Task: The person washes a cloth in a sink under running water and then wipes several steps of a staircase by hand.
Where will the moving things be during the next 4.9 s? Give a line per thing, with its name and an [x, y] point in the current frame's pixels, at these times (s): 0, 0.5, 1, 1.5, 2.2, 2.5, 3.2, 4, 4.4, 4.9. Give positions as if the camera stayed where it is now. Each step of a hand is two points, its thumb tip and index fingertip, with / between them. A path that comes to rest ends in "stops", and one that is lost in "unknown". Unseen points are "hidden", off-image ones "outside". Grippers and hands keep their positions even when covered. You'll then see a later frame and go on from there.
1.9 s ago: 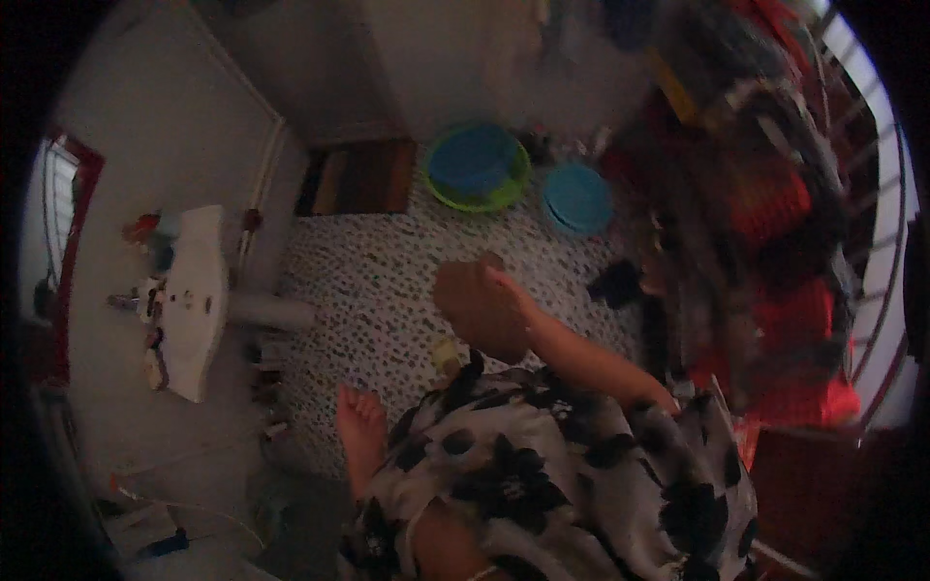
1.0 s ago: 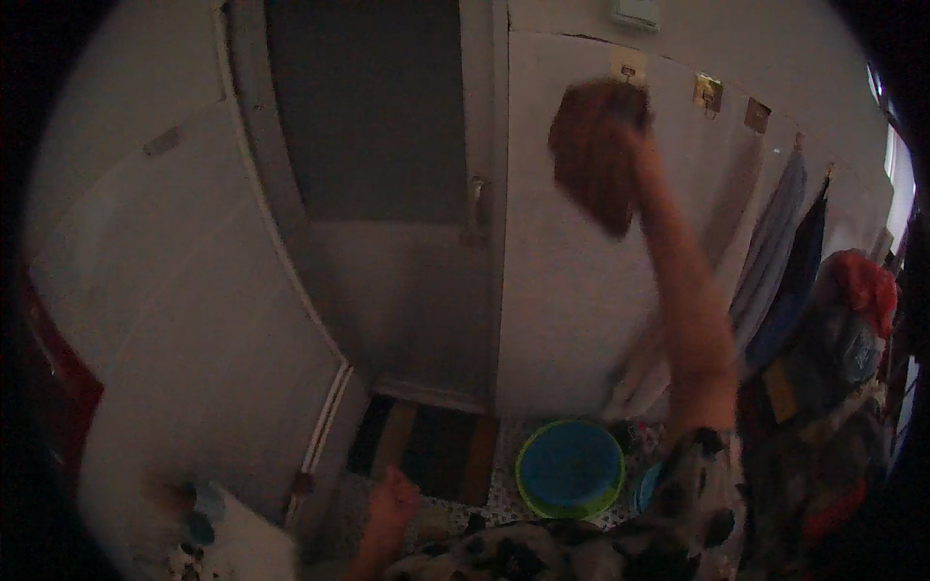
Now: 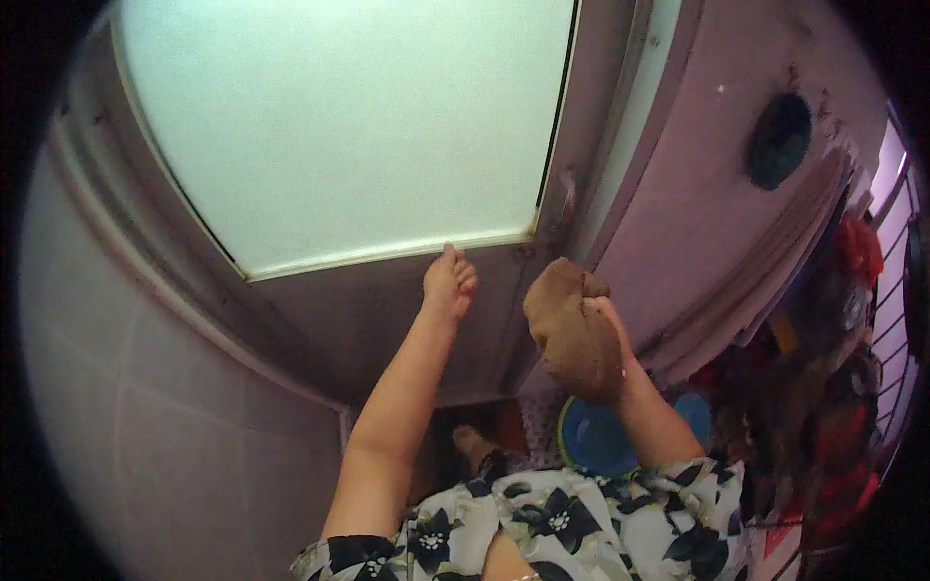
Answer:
brown cloth: [573, 328] [573, 306] [562, 257] [611, 192] [722, 238] [737, 223] [749, 222] [764, 231] [740, 224] [701, 235]
door with frosted glass panel: [378, 211] [378, 229] [219, 377] stops
left hand: [446, 239]/[459, 251] [479, 229]/[489, 244] [528, 271]/[535, 308] [578, 201]/[563, 225] [621, 186]/[621, 189] [646, 177]/[648, 180] [761, 191]/[763, 197] [789, 242]/[793, 239] [735, 237]/[731, 249] [721, 239]/[707, 238]
right hand: [594, 279]/[560, 280] [597, 275]/[570, 280] [569, 253]/[565, 253] [637, 196]/[637, 200] [739, 231]/[740, 242] [754, 218]/[753, 229] [764, 222]/[757, 233] [776, 234]/[768, 242] [754, 228]/[749, 235] [717, 237]/[714, 253]

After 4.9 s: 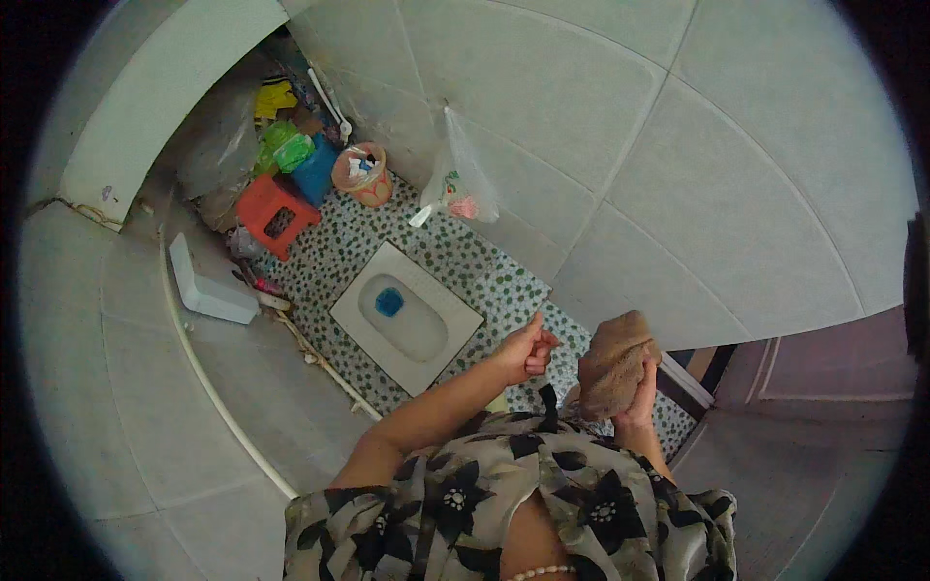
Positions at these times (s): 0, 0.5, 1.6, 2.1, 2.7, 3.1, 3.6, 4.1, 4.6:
brown cloth: [615, 363] [726, 426] [818, 301] [792, 212] [787, 149] [788, 156] [778, 169] [779, 172] [780, 177]
left hand: [537, 311]/[552, 338] [708, 376]/[704, 403] [823, 279]/[823, 295] [787, 197]/[790, 208] [785, 136]/[788, 141] [785, 148]/[786, 149] [784, 163]/[780, 169] [786, 166]/[781, 176] [790, 174]/[786, 180]
right hand: [650, 349]/[623, 336] [750, 425]/[735, 408] [832, 302]/[826, 300] [802, 204]/[794, 204] [791, 144]/[787, 147] [813, 167]/[813, 167] [805, 171]/[806, 171] [783, 180]/[778, 176] [782, 187]/[785, 191]

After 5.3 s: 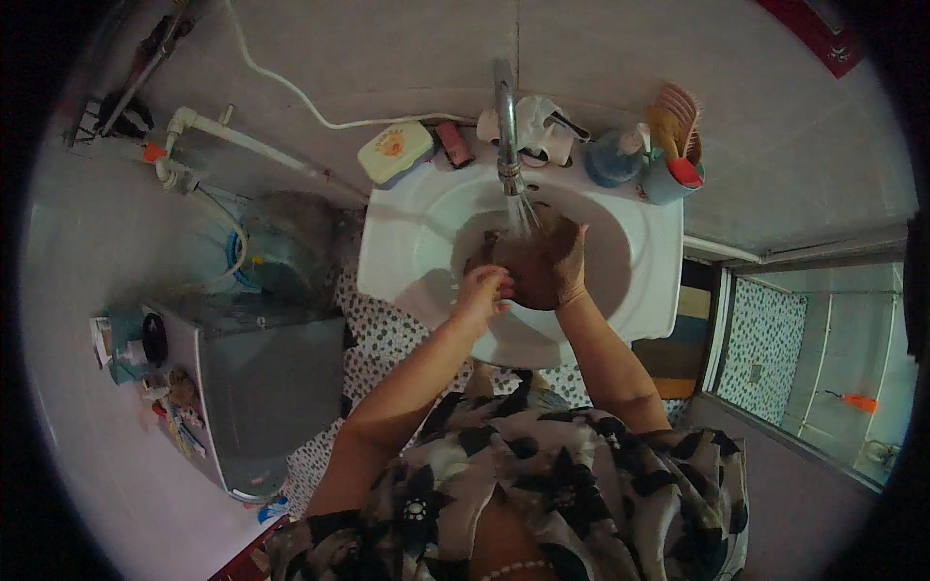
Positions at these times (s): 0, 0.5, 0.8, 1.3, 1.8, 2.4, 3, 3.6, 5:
brown cloth: [527, 261] [545, 262] [520, 257] [515, 269] [524, 270] [530, 242] [556, 204] [528, 219] [535, 222]
left hand: [509, 269]/[512, 271] [509, 210]/[521, 216] [506, 213]/[512, 213] [503, 233]/[530, 239] [508, 239]/[522, 245] [502, 209]/[546, 217] [564, 188]/[563, 176] [507, 206]/[516, 196] [503, 215]/[513, 208]
right hand: [587, 226]/[541, 208] [585, 239]/[573, 239] [544, 228]/[536, 231] [495, 294]/[505, 284] [530, 249]/[535, 253] [518, 265]/[535, 246] [571, 157]/[550, 159] [545, 181]/[535, 182] [573, 193]/[562, 186]

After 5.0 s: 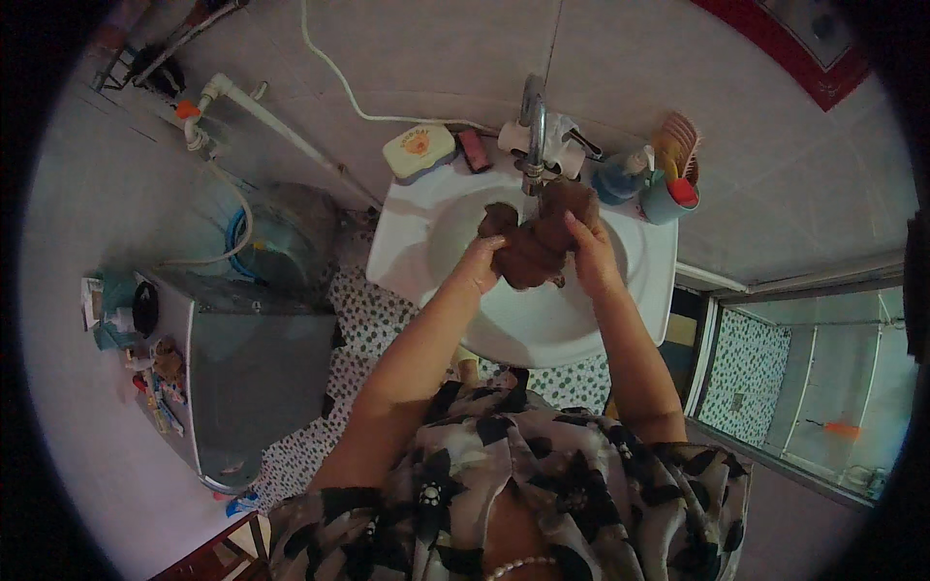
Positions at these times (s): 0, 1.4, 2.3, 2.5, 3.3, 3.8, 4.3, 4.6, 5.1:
brown cloth: [536, 238] [514, 263] [536, 250] [539, 238] [537, 242] [495, 243] [496, 236] [497, 265] [546, 244]
left hand: [507, 229]/[516, 224] [500, 232]/[533, 232] [517, 192]/[509, 195] [510, 211]/[497, 213] [500, 217]/[511, 225] [476, 209]/[487, 208] [490, 201]/[495, 200] [490, 230]/[494, 228] [500, 222]/[537, 224]
right hand: [575, 213]/[565, 207] [493, 290]/[507, 283] [553, 228]/[547, 223] [555, 225]/[556, 218] [566, 218]/[552, 213] [515, 221]/[513, 216] [506, 206]/[489, 208] [514, 237]/[499, 235] [516, 296]/[497, 275]

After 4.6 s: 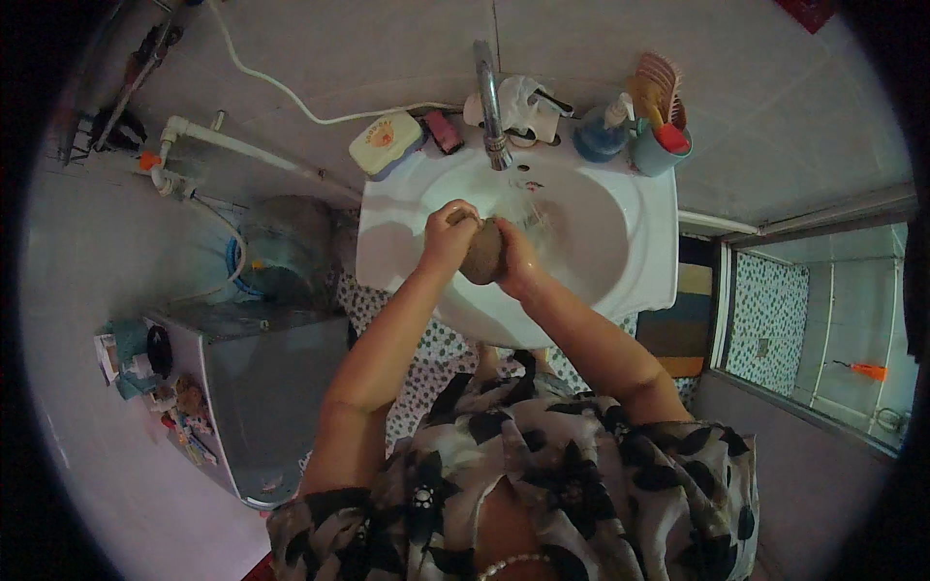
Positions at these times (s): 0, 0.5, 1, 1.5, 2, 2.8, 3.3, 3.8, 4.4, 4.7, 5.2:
brown cloth: [484, 250] [528, 223] [515, 230] [524, 224] [507, 229] [492, 225] [500, 215] [478, 235] [511, 239] [502, 222] [503, 248]
left hand: [469, 216]/[474, 213] [475, 207]/[517, 201] [491, 192]/[512, 186] [512, 208]/[519, 198] [473, 189]/[498, 186] [479, 192]/[484, 153] [438, 204]/[439, 170] [507, 216]/[520, 207] [501, 211]/[506, 209] [468, 188]/[457, 172] [484, 218]/[508, 225]
right hand: [497, 218]/[482, 218] [504, 282]/[479, 265] [551, 186]/[541, 195] [535, 177]/[520, 178] [545, 205]/[545, 192] [549, 212]/[543, 194] [540, 202]/[533, 185] [499, 226]/[505, 219] [533, 238]/[533, 193] [536, 240]/[541, 223] [475, 283]/[479, 271]

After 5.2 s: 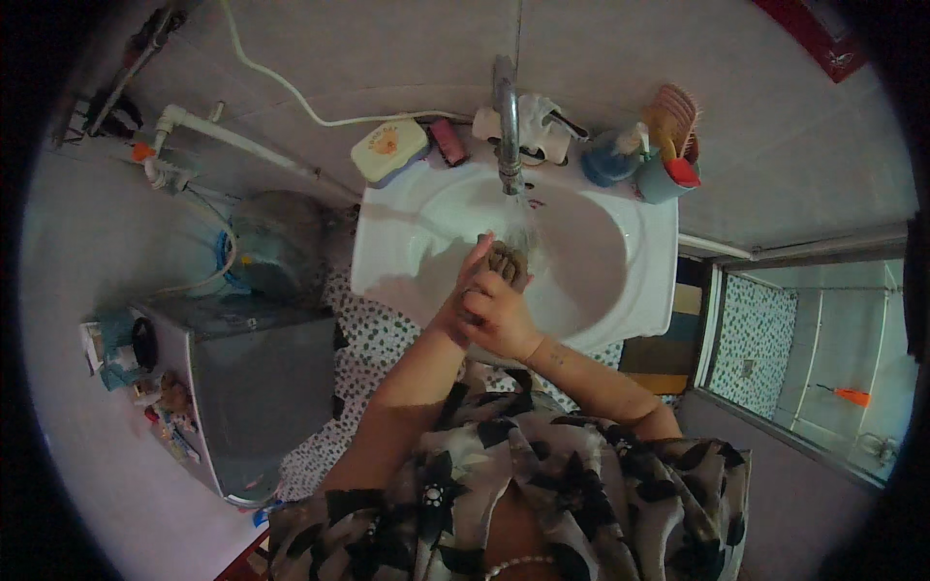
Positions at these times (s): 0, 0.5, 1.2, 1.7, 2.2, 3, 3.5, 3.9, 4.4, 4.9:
brown cloth: [497, 270] [504, 261] [526, 267] [511, 249] [521, 259] [528, 273] [508, 259] [478, 257] [512, 225] [553, 249]
left hand: [479, 237]/[503, 246] [490, 236]/[506, 231] [518, 257]/[504, 207] [481, 238]/[508, 236] [496, 238]/[514, 232] [511, 261]/[521, 248] [483, 228]/[517, 228] [482, 236]/[499, 230] [474, 205]/[500, 200] [519, 211]/[554, 209]
right hand: [467, 306]/[471, 294] [504, 235]/[511, 244] [531, 216]/[521, 220] [488, 262]/[495, 257] [525, 222]/[529, 231] [542, 227]/[528, 234] [456, 300]/[464, 283] [493, 241]/[499, 237] [556, 190]/[533, 188] [575, 246]/[579, 234]

